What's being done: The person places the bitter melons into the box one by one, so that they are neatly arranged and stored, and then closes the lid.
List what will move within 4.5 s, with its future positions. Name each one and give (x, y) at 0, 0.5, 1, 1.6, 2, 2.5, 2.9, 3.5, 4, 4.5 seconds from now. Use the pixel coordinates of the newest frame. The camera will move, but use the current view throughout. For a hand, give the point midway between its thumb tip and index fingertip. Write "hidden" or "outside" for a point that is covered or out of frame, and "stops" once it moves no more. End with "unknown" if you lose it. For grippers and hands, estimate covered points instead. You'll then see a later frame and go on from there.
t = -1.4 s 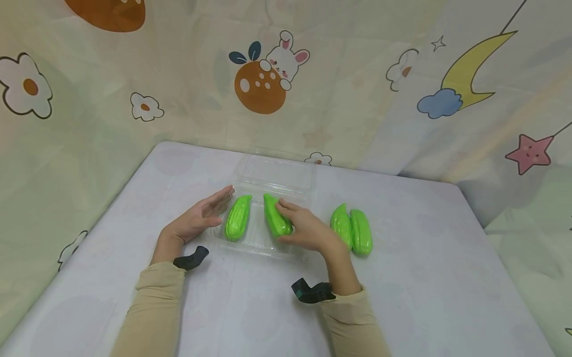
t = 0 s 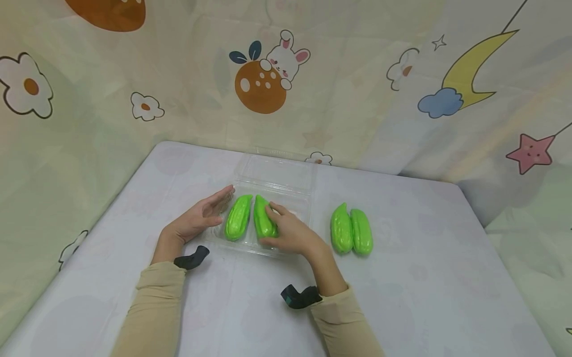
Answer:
right hand: (263, 224) (264, 225) (263, 226) (261, 225) (259, 225) (257, 225) (257, 225) (259, 223) (274, 212) (300, 202)

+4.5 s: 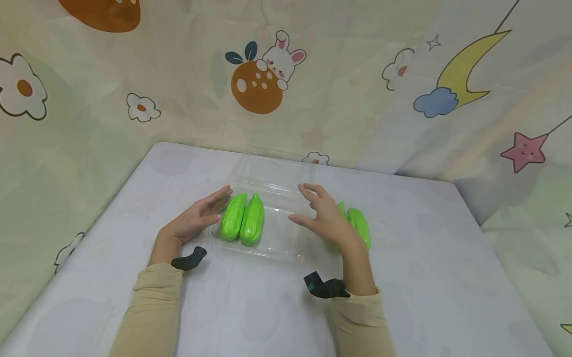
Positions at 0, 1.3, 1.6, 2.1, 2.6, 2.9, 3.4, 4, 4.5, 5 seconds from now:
right hand: (296, 202) (369, 198) (372, 202) (369, 216) (367, 228) (368, 232) (367, 235) (365, 236) stops

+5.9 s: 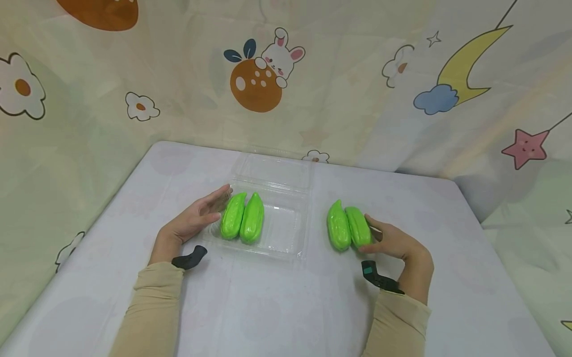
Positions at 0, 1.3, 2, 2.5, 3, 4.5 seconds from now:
green bitter melon with blunt tip: (358, 227) hidden (363, 218) (361, 214) (356, 209) (328, 206)

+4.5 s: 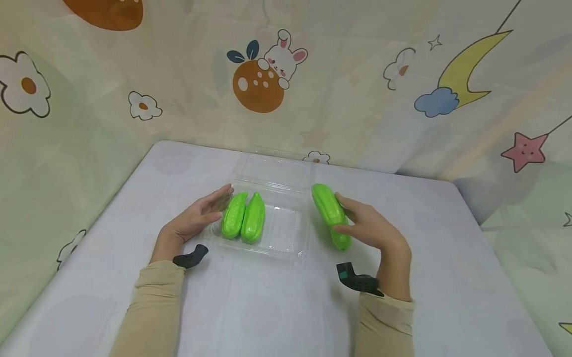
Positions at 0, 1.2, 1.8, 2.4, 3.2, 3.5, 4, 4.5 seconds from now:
green bitter melon with blunt tip: (329, 206) (303, 207) (293, 210) (283, 213) (278, 214) (278, 215) stops
right hand: (336, 212) (311, 213) (302, 216) (290, 217) (284, 220) (283, 221) stops

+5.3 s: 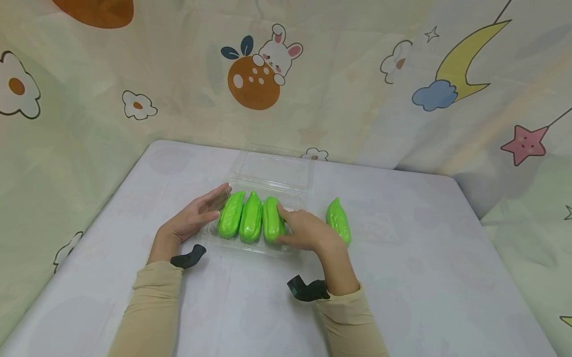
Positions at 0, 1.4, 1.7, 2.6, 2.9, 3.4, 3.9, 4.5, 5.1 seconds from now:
right hand: (278, 224) (278, 230) (278, 235) (277, 238) (277, 236) (277, 219) (303, 201) (345, 202) (348, 220)

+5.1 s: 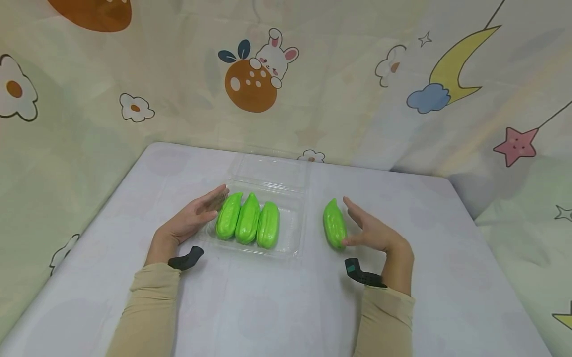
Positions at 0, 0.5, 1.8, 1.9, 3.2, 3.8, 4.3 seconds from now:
green bitter melon: (334, 225) (334, 225) hidden hidden (332, 222) (327, 219) (321, 216)

